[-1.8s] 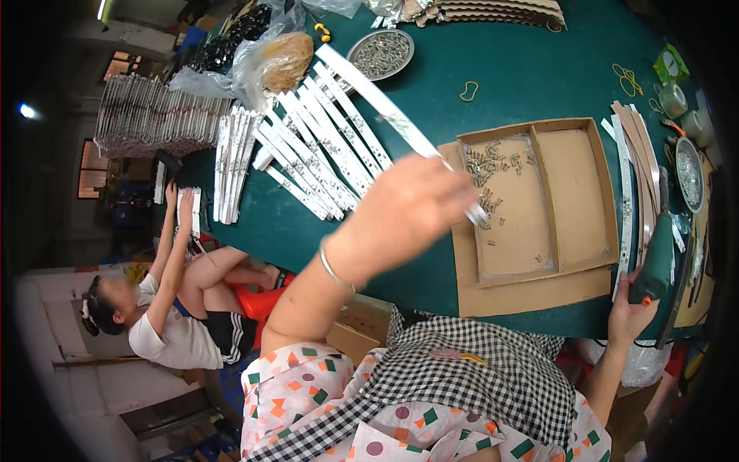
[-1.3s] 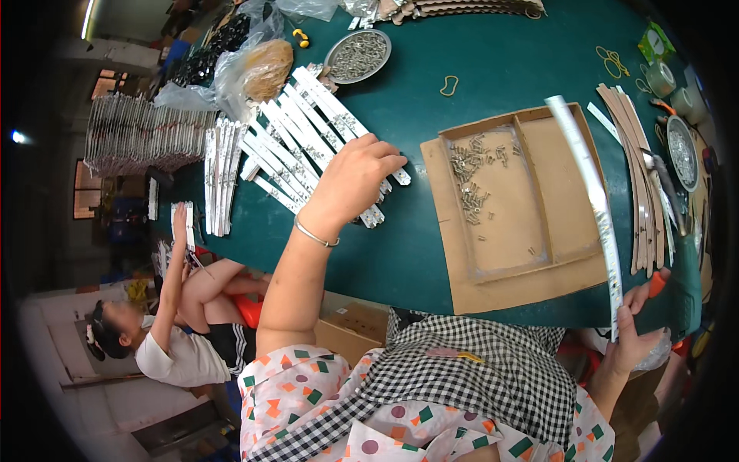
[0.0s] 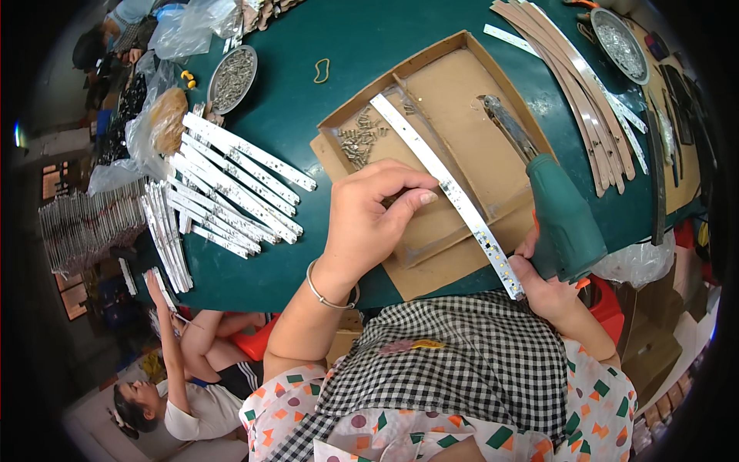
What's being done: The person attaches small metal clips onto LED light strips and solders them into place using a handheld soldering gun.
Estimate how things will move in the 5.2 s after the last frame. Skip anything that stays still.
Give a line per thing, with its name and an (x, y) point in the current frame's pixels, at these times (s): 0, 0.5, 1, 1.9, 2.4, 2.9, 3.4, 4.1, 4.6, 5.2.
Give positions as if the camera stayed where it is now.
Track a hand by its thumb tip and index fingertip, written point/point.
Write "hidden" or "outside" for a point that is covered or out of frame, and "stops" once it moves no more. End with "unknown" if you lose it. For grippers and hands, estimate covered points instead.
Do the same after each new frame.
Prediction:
green soldering gun: (560, 208) (565, 212) (570, 210) (574, 211) (606, 215) (594, 214) (589, 214) (643, 182) (678, 164) (608, 108)
left hand: (425, 197)/(425, 185) (431, 193)/(427, 184) (426, 192)/(430, 189) (431, 200)/(440, 190) (438, 195)/(434, 189) (438, 192)/(441, 182) (437, 188)/(438, 185) (432, 193)/(434, 179) (387, 191)/(381, 172) (377, 178)/(374, 165)
right hand: (511, 257)/(524, 248) (514, 257)/(523, 252) (521, 261)/(537, 209) (520, 261)/(532, 242) (582, 292)/(579, 223) (572, 283)/(568, 227) (572, 283)/(572, 232) (616, 263)/(605, 188) (624, 190)/(653, 152) (588, 149)/(621, 112)

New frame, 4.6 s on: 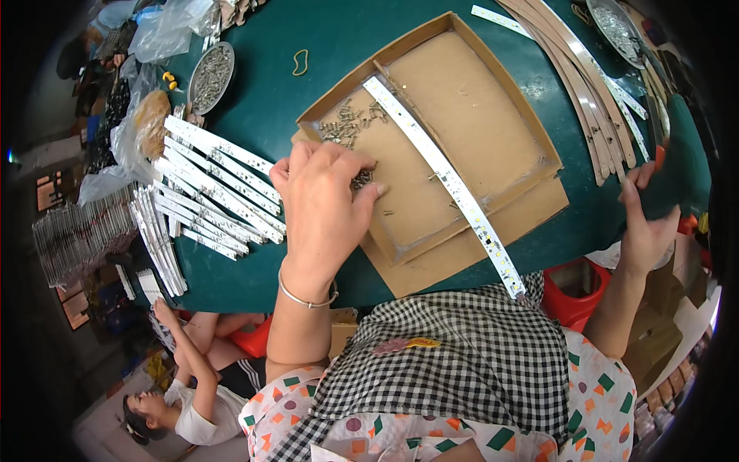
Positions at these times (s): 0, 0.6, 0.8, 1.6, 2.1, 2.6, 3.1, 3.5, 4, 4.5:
green soldering gun: (681, 156) (606, 94) (612, 79) (646, 68) (641, 119) (629, 127) (627, 136) (564, 164) (563, 167) (552, 172)
white LED strip: hidden hidden hidden (586, 88) (510, 142) (494, 153) (486, 160) (433, 193) (432, 201) (438, 209)
small metal clip: hidden hidden hidden hidden (389, 181) (401, 191) (415, 202) (427, 213) stops
left hand: (372, 186)/(364, 166) (361, 172)/(356, 160) (373, 186)/(373, 176) (362, 189)/(369, 173) (378, 192)/(380, 179) (377, 202)/(372, 188) (396, 209)/(390, 201) (432, 229)/(414, 218) (432, 224)/(415, 217) (427, 222)/(420, 215)
right hand: (624, 181)/(654, 141) (586, 137)/(620, 99) (595, 128)/(621, 91) (621, 112)/(633, 89) (577, 204)/(598, 134) (564, 218)/(593, 140) (560, 227)/(587, 147) (521, 249)/(534, 194) (515, 250)/(523, 207) (501, 253)/(509, 227)

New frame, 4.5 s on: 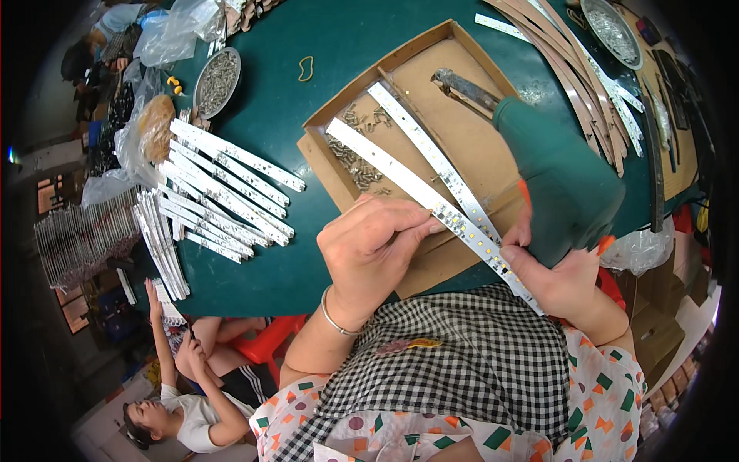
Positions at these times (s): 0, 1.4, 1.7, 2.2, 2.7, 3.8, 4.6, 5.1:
green soldering gun: (552, 171) (593, 205) (595, 205) (590, 201) (575, 208) (631, 93) (599, 63) (699, 144)
white LED strip: (454, 182) (454, 182) (454, 182) (454, 182) (449, 180) (468, 99) stops
white LED strip: (443, 209) (444, 207) (444, 208) (444, 208) (440, 202) (458, 112) stops
left hand: (433, 222)/(426, 214) (436, 214)/(428, 217) (436, 214)/(428, 217) (438, 212)/(428, 217) (440, 219)/(428, 219) (389, 165)/(388, 157) (386, 181)/(379, 175) (438, 201)/(437, 192)
right hand: (505, 250)/(512, 225) (587, 287)/(594, 214) (588, 289)/(592, 229) (535, 289)/(553, 208) (522, 285)/(527, 212) (596, 133)/(632, 109) (599, 106)/(622, 72) (638, 177)/(664, 141)

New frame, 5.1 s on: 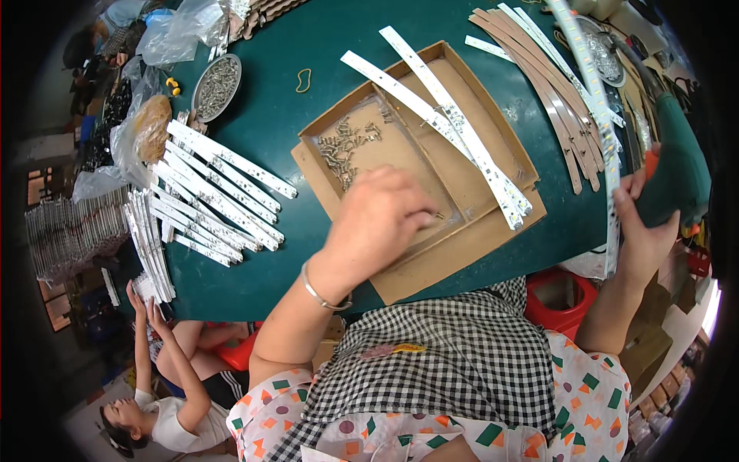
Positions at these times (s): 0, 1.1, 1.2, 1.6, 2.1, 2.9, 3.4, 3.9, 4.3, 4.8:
green soldering gun: (678, 152) (538, 220) (538, 220) (528, 221) (522, 229) (555, 246) (575, 233) (573, 230) (602, 222) (560, 274)
white LED strip: (603, 121) (427, 207) (427, 207) (422, 211) (420, 212) (437, 226) (433, 225) stops
small metal clip: (439, 216) (428, 226) (428, 226) (424, 229) (420, 228) (429, 225) (428, 222) (428, 222) (426, 224) (421, 228)
left hand: (422, 212)/(422, 203) (425, 232)/(418, 224) (425, 233)/(417, 225) (416, 233)/(410, 225) (412, 237)/(411, 221) (418, 226)/(416, 225) (416, 225)/(415, 225) (415, 226)/(414, 224) (414, 226)/(414, 224) (377, 215)/(375, 208)
right hand: (616, 188)/(642, 153) (488, 263)/(501, 259) (487, 263)/(501, 259) (485, 262)/(498, 262) (482, 261)/(494, 265) (504, 302)/(516, 246) (563, 300)/(571, 240) (562, 302)/(564, 252) (568, 301)/(567, 237) (507, 298)/(506, 278)

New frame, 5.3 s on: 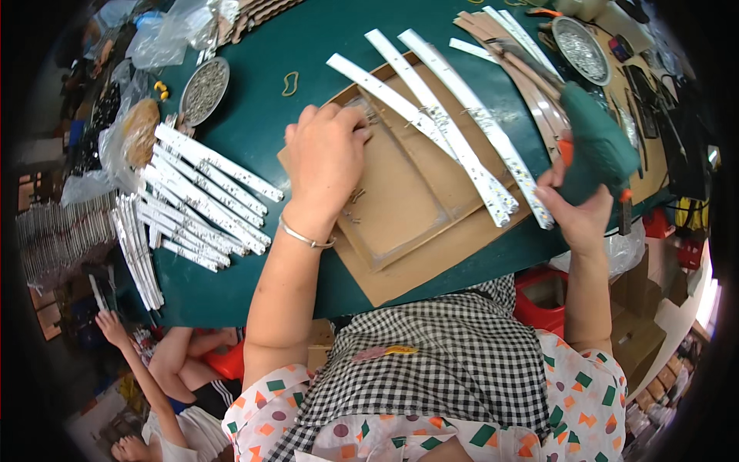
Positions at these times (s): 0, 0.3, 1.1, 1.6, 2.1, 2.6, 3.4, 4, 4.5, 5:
green soldering gun: (595, 133) (592, 122) (568, 79) (631, 186) (540, 206) (542, 210) (561, 238) (566, 223) (552, 219) (558, 212)
white LED strip: (486, 121) (468, 110) stops
white LED strip: hidden hidden hidden (505, 151) (419, 205) (418, 210) (423, 223) (420, 217) stops
small metal clip: (465, 112) (449, 104) (449, 104) hidden hidden hidden hidden hidden hidden hidden
small metal clip: hidden hidden (364, 163) (369, 179) (404, 218) (410, 220) (411, 216) (407, 210) stops
left hand: (363, 128)/(359, 121) (359, 149)/(352, 145) (354, 171)/(355, 166) (363, 187)/(356, 180) (397, 224)/(391, 214) (403, 226)/(402, 219) (401, 220)/(400, 217) (398, 215)/(395, 216) stops
right hand: (537, 191)/(560, 135) (542, 164)/(560, 135) (573, 109)/(585, 76) (551, 234)/(586, 165) (486, 260)/(484, 228) (482, 261)/(482, 216) (502, 292)/(513, 235) (542, 290)/(545, 231) (536, 290)/(536, 243) (542, 286)/(541, 239)

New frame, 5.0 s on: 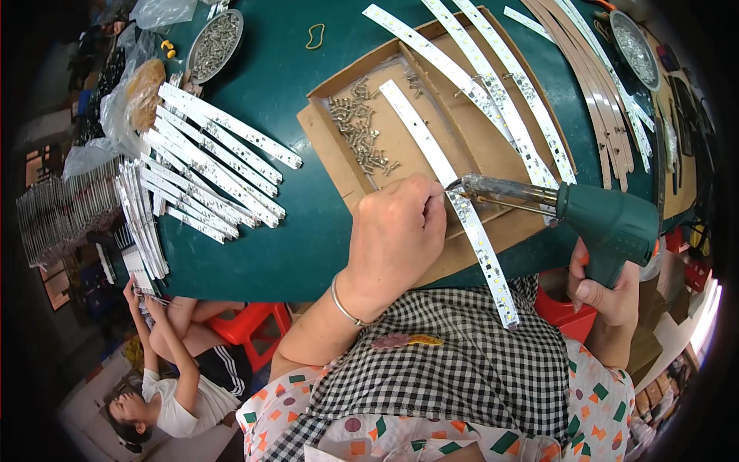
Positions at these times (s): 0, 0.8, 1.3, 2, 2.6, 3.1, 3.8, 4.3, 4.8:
green soldering gun: (600, 217) (611, 259) (564, 259) (685, 183) (621, 99) (648, 99) (686, 161) (597, 190) (580, 198)
white LED strip: (460, 201) (460, 200) (459, 203) (577, 126) (554, 89) (546, 81) stops
white LED strip: hidden hidden hidden hidden hidden hidden (589, 95) (478, 205) (467, 206)
small metal clip: hidden hidden hidden hidden hidden (420, 146) (472, 197) (486, 220) (467, 217)
left hand: (432, 194)/(433, 195) (431, 197)/(430, 193) (428, 204)/(430, 197) (388, 132)/(389, 123) (413, 133)/(408, 124) (398, 147)/(403, 135) (471, 210)/(462, 187) (480, 241)/(473, 218) (450, 226)/(458, 222)
right hand: (575, 294)/(578, 241) (551, 303)/(567, 235) (507, 292)/(512, 281) (601, 229)/(640, 164) (572, 164)/(591, 112) (615, 131)/(643, 110) (624, 184)/(650, 145) (520, 264)/(547, 181) (515, 262)/(526, 239)

